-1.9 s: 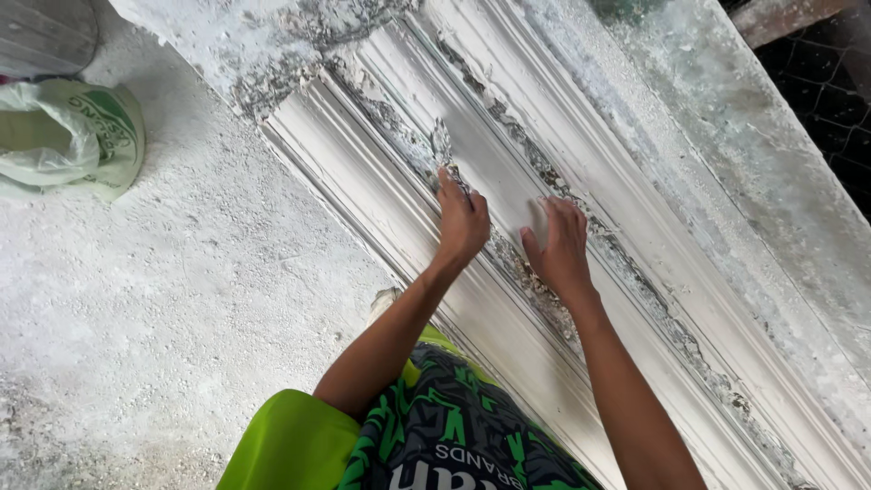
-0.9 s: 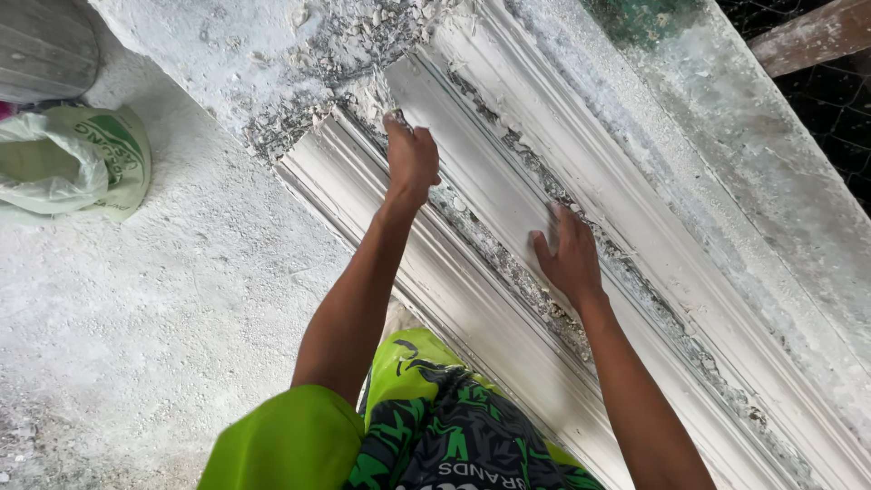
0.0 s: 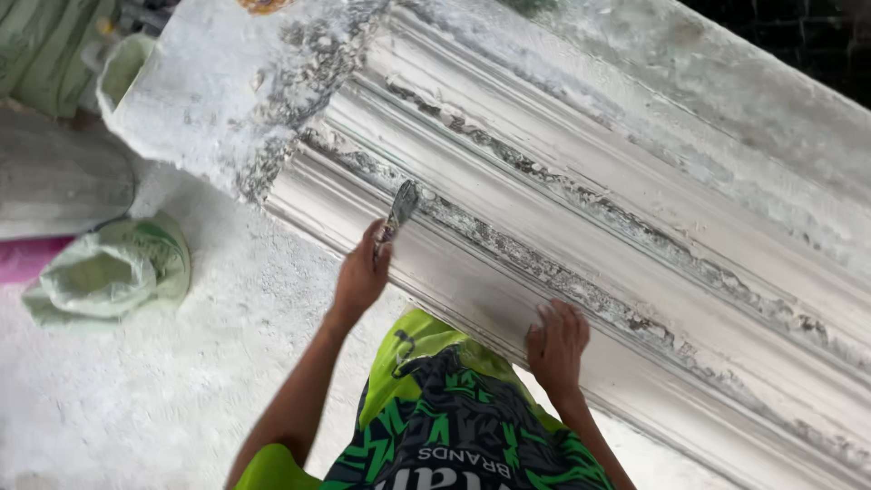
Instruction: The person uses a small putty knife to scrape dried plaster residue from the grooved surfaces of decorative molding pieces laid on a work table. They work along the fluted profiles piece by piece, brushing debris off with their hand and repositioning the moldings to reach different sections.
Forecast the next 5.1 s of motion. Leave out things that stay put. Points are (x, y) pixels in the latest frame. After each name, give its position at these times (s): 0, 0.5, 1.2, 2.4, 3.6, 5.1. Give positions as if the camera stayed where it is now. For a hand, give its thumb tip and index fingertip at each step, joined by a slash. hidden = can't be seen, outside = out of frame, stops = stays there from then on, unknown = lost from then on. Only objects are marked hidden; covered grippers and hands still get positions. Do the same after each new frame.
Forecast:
small metal putty knife: (396, 218) (375, 155) (394, 163) (530, 238) (581, 266) (776, 380)
left hand: (387, 247)/(381, 222) (339, 163)/(360, 160) (364, 171)/(383, 163) (498, 250)/(505, 245) (556, 273)/(565, 269) (750, 382)/(746, 377)
right hand: (537, 330)/(543, 310) (562, 322)/(592, 320) (563, 320)/(591, 333) (542, 318)/(569, 328) (665, 388)/(708, 404) (642, 387)/(680, 389)

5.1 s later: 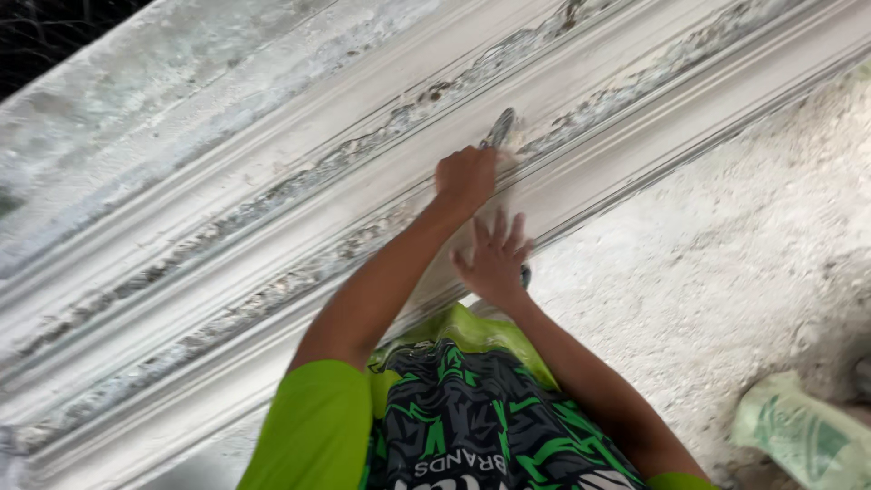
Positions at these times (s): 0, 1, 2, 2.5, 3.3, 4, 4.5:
small metal putty knife: (494, 137) (505, 124) (550, 98) (559, 94) (563, 104) (608, 74) (614, 65)
left hand: (484, 163)/(485, 159) (499, 150)/(495, 147) (534, 127)/(534, 121) (545, 120)/(545, 115) (554, 135)/(558, 121) (598, 105)/(598, 95) (612, 91)/(611, 82)
right hand: (452, 253)/(479, 215) (585, 160)/(633, 119) (581, 162)/(626, 124) (574, 171)/(623, 130) (737, 55)/(755, 36) (727, 65)/(745, 38) (758, 54)/(774, 27)

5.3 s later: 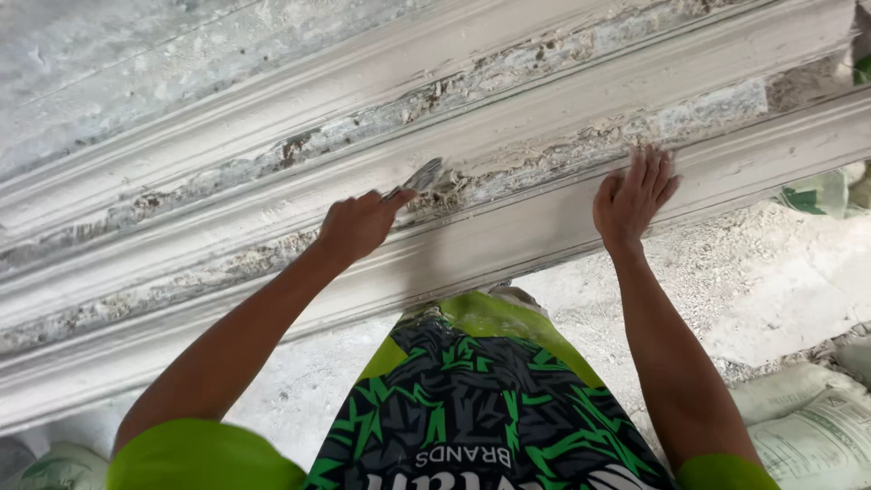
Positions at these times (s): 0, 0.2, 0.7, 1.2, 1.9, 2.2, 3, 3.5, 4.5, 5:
small metal putty knife: (414, 184) (442, 180) (435, 185) (485, 173) (517, 162) (499, 166) (556, 147) (550, 146) (560, 137) (587, 127)
left hand: (400, 212)/(414, 192) (410, 210)/(420, 176) (427, 213)/(434, 179) (451, 209)/(460, 174) (481, 199)/(488, 169) (488, 197)/(493, 167) (531, 177)/(532, 149) (532, 167)/(539, 141) (542, 158)/(551, 132) (555, 159)/(572, 128)
right hand: (621, 168)/(641, 144) (645, 163)/(661, 139) (644, 169)/(656, 145) (642, 174)/(651, 151) (638, 175)/(647, 152) (638, 175)/(650, 150) (680, 165)/(699, 139) (769, 123)/(784, 95) (771, 126)/(785, 99) (767, 131)/(779, 103)

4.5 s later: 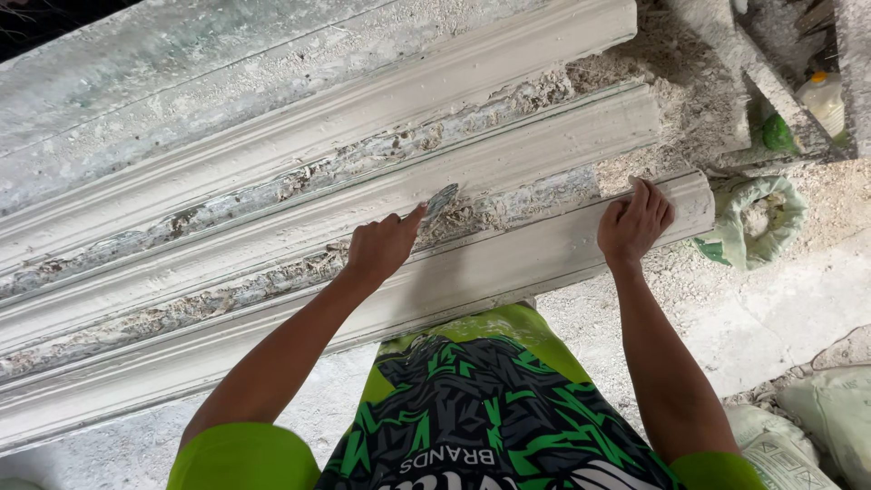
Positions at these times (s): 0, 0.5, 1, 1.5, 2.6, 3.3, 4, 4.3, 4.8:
small metal putty knife: (431, 210) (453, 201) (459, 199) (467, 197) (465, 200) (482, 192) (521, 177) (558, 164) (588, 154)
left hand: (415, 229)/(424, 204) (424, 230)/(440, 203) (430, 223)/(444, 197) (437, 223)/(451, 197) (460, 221)/(467, 195) (477, 218)/(487, 189) (509, 205)/(521, 175) (533, 197)/(549, 165) (576, 175)/(577, 159)
right hand: (625, 200)/(634, 176) (623, 204)/(631, 180) (619, 207)/(628, 184) (617, 204)/(626, 180) (615, 206)/(627, 182) (615, 207)/(625, 182) (612, 206)/(627, 183) (610, 207)/(623, 185) (603, 208)/(617, 192)

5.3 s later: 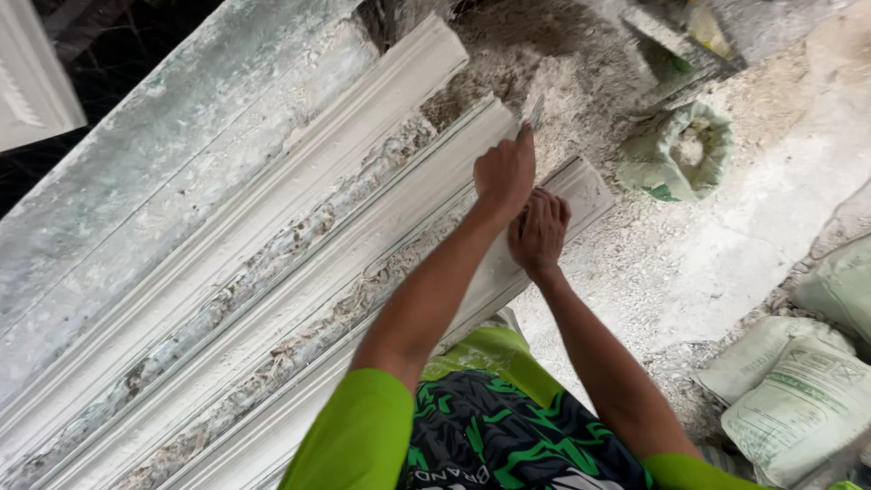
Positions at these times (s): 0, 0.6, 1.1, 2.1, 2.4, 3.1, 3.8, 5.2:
small metal putty knife: (531, 120) (480, 201) (476, 206) (501, 208) (508, 202) (473, 228) (529, 186) (329, 413)
left hand: (521, 155)/(521, 125) (469, 228)/(479, 211) (468, 228)/(472, 226) (501, 219)/(497, 202) (503, 212)/(502, 212) (455, 245)/(461, 228) (510, 194)/(510, 193) (342, 433)/(328, 416)
right hand: (520, 213)/(526, 199) (528, 214)/(534, 201) (527, 211)/(531, 201) (529, 212)/(534, 204) (529, 213)/(538, 198) (534, 216)/(539, 208) (532, 222)/(537, 213) (401, 295)/(397, 290)

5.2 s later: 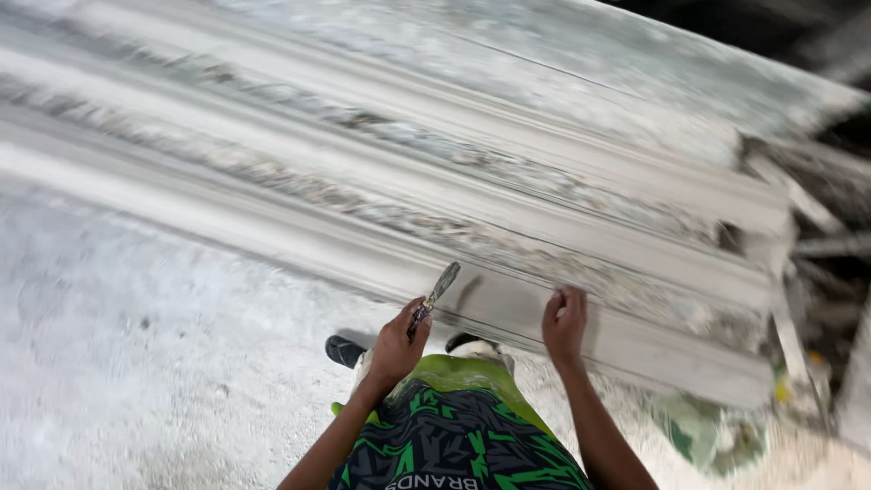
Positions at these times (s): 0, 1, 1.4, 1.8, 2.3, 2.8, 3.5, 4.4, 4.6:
small metal putty knife: (433, 298) (50, 241) outside (8, 86) outside outside outside outside outside
left hand: (428, 320)/(423, 299) (53, 257)/(54, 249) outside outside outside outside outside outside outside
right hand: (558, 293)/(556, 287) (147, 187)/(153, 181) (31, 159)/(53, 145) outside/(22, 96) outside outside outside outside outside

